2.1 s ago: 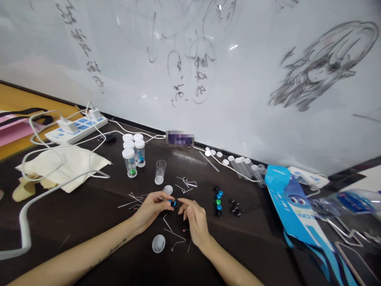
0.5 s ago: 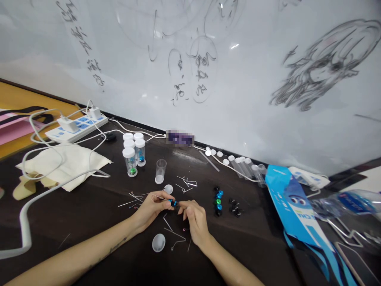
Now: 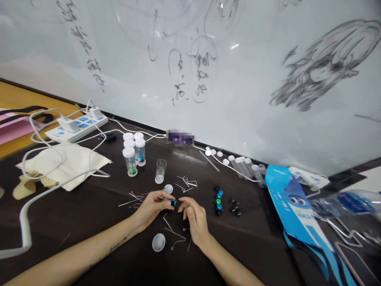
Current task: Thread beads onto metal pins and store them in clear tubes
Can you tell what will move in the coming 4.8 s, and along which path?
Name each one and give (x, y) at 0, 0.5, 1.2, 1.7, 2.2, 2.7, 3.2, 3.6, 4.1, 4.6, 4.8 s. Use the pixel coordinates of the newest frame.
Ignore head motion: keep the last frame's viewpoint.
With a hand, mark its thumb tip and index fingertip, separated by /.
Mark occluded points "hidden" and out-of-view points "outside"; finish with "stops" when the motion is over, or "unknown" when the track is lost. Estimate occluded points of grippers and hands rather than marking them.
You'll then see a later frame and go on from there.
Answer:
metal pin with blue and black beads: (174, 203) (175, 208) stops
left hand: (173, 204)/(173, 199) (175, 211)/(175, 206) stops
right hand: (189, 207)/(178, 203) (177, 212)/(177, 213) (177, 212)/(178, 208) (177, 211)/(179, 216) (179, 209)/(180, 220) (175, 215)/(178, 214) stops

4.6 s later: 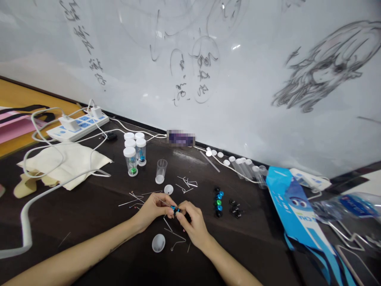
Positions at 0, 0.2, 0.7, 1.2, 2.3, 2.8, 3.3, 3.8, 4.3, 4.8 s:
right hand: (177, 212)/(178, 218) (176, 214)/(178, 215) (177, 213)/(178, 218) (178, 213)/(180, 220) (178, 212)/(179, 214) (178, 214)/(179, 213) (180, 212)/(180, 217) (181, 213)/(179, 211) (181, 210)/(179, 218) (180, 211)/(180, 208)

